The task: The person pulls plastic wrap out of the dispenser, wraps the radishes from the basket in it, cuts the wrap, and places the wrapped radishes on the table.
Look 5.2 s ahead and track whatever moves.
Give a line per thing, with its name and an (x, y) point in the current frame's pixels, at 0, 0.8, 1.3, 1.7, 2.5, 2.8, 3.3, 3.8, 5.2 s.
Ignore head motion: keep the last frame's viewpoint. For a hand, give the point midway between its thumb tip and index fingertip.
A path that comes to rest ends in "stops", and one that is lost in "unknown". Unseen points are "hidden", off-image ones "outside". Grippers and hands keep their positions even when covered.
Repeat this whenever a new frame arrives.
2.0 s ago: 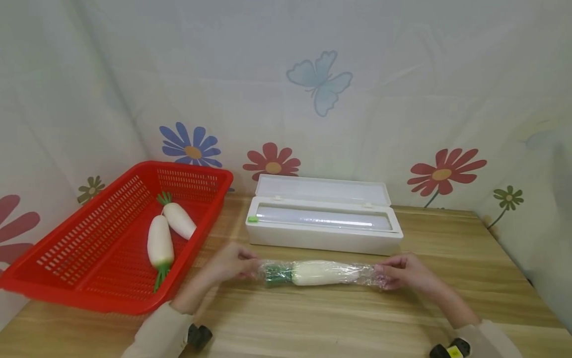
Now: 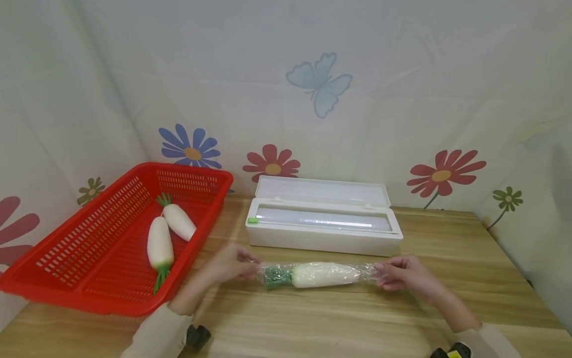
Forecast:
white radish wrapped in plastic: (317, 274) (317, 275) (317, 275) (318, 275) (317, 273) (316, 276) (316, 276) (316, 276) (419, 224)
left hand: (256, 263) (256, 266) (257, 272) (257, 268) (259, 263) (256, 242) (253, 211) stops
right hand: (367, 266) (369, 264) (365, 274) (366, 274) (366, 270) (362, 257) (320, 269) (314, 273) (412, 226)

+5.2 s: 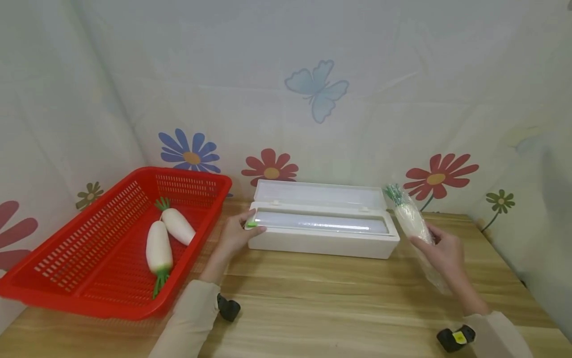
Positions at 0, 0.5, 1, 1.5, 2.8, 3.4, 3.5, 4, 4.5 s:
white radish wrapped in plastic: (415, 226) (416, 238) (410, 242) (409, 241) (413, 253) stops
clear plastic wrap sheet: hidden hidden hidden hidden (323, 227) (323, 224) (323, 224) (323, 222) (327, 208)
left hand: (255, 215) (255, 216) (255, 215) (256, 216) (271, 222) (271, 216) (272, 218) (269, 213) (269, 191)
right hand: (408, 228) (409, 239) (403, 242) (402, 239) (367, 232) (368, 223) (368, 223) (370, 224) (377, 199)

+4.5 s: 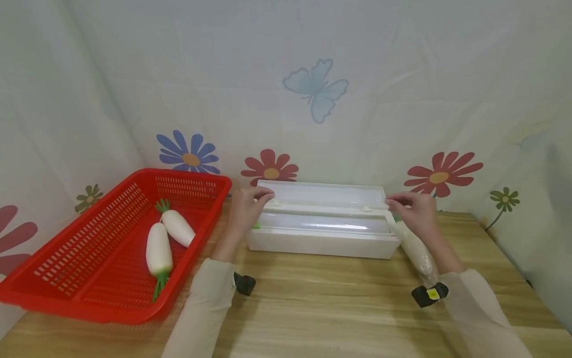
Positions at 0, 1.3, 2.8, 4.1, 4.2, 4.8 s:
clear plastic wrap sheet: (327, 209) (334, 180) (330, 287) (327, 298) stops
left hand: (269, 192) (263, 137) (254, 321) (251, 341) (251, 341) (254, 328)
right hand: (379, 199) (411, 144) (413, 329) (387, 355) (387, 353) (381, 335)

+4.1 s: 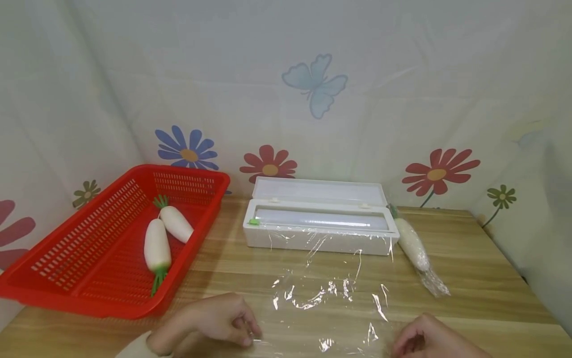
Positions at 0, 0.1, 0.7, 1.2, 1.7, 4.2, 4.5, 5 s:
white radish with green leaves: (156, 249) (156, 249) (156, 249) (156, 249) (156, 249) (175, 197) (219, 215) (299, 260)
left hand: (250, 337) (251, 336) (254, 323) (231, 277) (172, 231) (169, 209) (205, 223) (278, 264)
right hand: (386, 350) (386, 348) (380, 331) (377, 332) stops

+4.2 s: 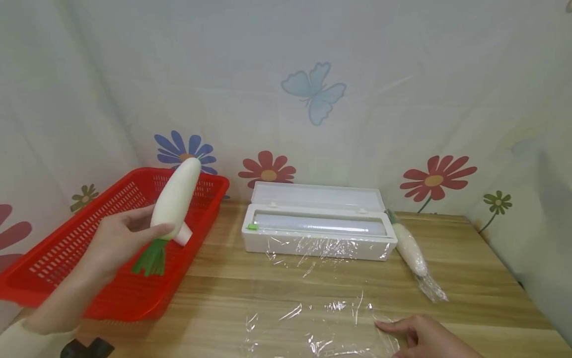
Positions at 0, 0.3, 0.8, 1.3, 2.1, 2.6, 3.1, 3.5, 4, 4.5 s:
white radish with green leaves: (174, 201) (218, 219) (298, 264) (326, 289) (322, 296) (321, 292) stops
clear plastic wrap sheet: (320, 301) (319, 301) (320, 302) (319, 306) (320, 313) (320, 310) (319, 307) stops
left hand: (168, 213) (204, 228) (277, 269) (305, 285) (301, 290) (299, 285) (271, 286) (253, 308) (247, 329) (244, 331)

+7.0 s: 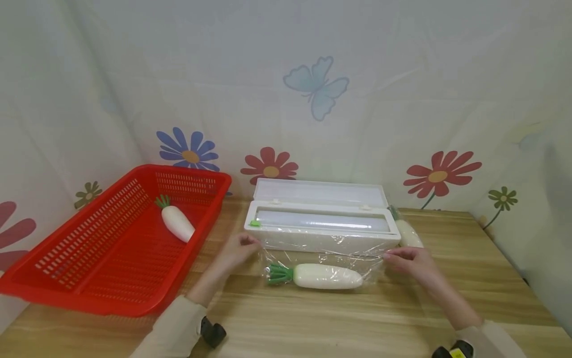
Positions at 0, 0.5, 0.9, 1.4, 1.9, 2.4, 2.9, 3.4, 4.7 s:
left hand: (257, 244) (255, 243) (257, 238) (256, 238) (261, 238) (259, 236) (264, 233) (246, 225) (251, 221)
right hand: (376, 253) (373, 253) (373, 247) (373, 245) (365, 247) (371, 248) (370, 247) (356, 231) (248, 221)

